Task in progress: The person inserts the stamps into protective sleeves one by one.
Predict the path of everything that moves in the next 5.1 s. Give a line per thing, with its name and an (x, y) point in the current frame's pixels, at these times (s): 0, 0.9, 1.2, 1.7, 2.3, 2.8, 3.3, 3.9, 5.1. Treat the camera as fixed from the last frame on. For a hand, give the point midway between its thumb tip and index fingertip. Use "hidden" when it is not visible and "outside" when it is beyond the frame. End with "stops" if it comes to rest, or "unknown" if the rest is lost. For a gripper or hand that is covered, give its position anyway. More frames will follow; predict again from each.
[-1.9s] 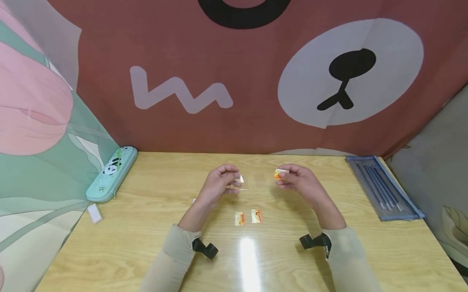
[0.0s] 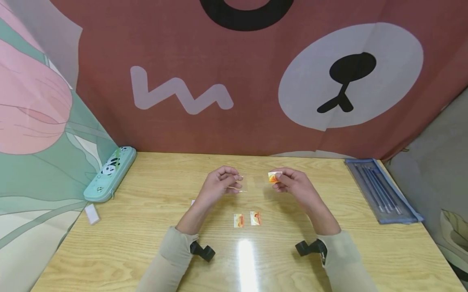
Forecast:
orange and yellow stamp: (274, 177) (272, 178) (268, 179) (265, 180) (262, 179) (261, 177) (262, 174) (260, 176) (260, 178)
clear plastic stamp sleeve: (237, 182) (243, 180) (245, 183) (247, 186) (245, 184) stops
left hand: (240, 176) (245, 179) (248, 181) (250, 182) (251, 182) (250, 181) stops
right hand: (275, 174) (274, 174) (271, 177) (268, 177) (267, 179) (264, 179) (265, 179) (263, 182) (259, 181)

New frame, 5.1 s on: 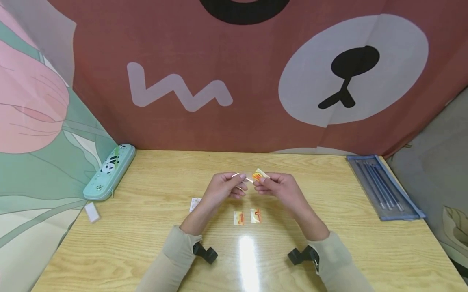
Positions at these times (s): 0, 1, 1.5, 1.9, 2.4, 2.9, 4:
right hand: (259, 179) (263, 174) (262, 176) (262, 177) (262, 180) (264, 184) (266, 193)

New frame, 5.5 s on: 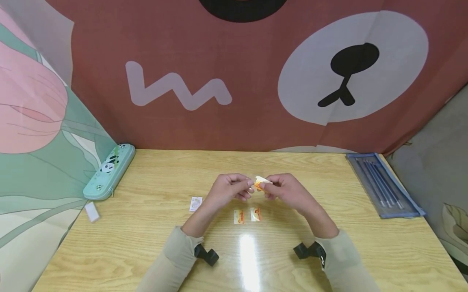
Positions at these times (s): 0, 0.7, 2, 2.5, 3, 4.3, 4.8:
right hand: (265, 191) (265, 191) (263, 189) (263, 192) (266, 192) (268, 195) (263, 174)

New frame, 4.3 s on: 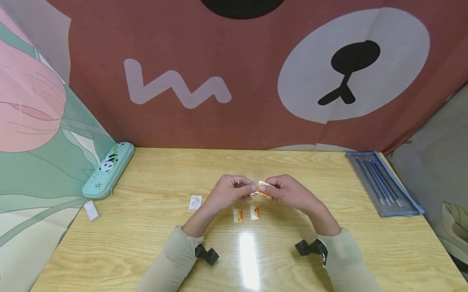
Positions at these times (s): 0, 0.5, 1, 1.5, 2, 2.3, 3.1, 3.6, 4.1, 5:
orange and yellow stamp: (264, 189) (259, 179) (259, 181) (260, 182) (261, 183) (262, 183) (259, 180) (258, 180) (261, 178) (259, 176)
clear plastic stamp sleeve: (252, 188) (246, 180) (248, 180) (249, 181) (249, 182) (248, 181) (247, 181) (250, 180) stops
left hand: (259, 189) (254, 180) (255, 180) (255, 181) (256, 184) (256, 183) (254, 181) (257, 181) (255, 178) (254, 178)
right hand: (268, 193) (263, 173) (263, 176) (264, 177) (264, 179) (264, 178) (264, 175) (263, 176) (266, 175) (269, 172)

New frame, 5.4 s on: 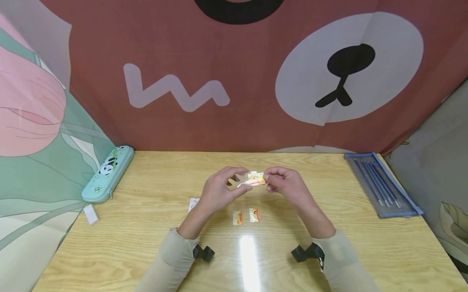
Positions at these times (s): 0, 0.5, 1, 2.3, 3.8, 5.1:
orange and yellow stamp: (257, 178) (256, 177) (255, 178) (253, 179) (251, 186) (228, 176)
clear plastic stamp sleeve: (248, 178) (247, 178) (247, 179) (248, 180) (248, 186) (227, 176)
left hand: (252, 180) (252, 180) (253, 180) (255, 182) (258, 188) (234, 175)
right hand: (266, 176) (265, 176) (264, 176) (263, 179) (261, 187) (266, 181)

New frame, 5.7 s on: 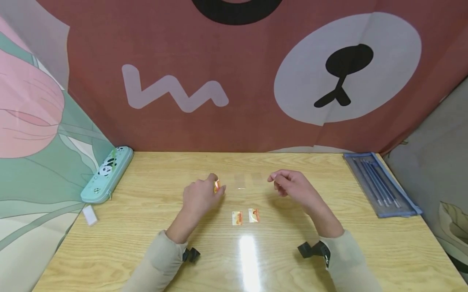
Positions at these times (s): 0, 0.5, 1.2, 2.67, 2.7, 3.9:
orange and yellow stamp: (217, 186) (217, 198) (214, 203) stops
clear plastic stamp sleeve: (217, 186) (217, 198) (214, 203) stops
clear plastic stamp sleeve: (240, 181) (240, 181) (240, 181) (240, 181) (240, 181) (227, 171)
left hand: (222, 185) (220, 197) (216, 207) (231, 169) stops
right hand: (273, 180) (280, 180) (291, 178) (298, 183) stops

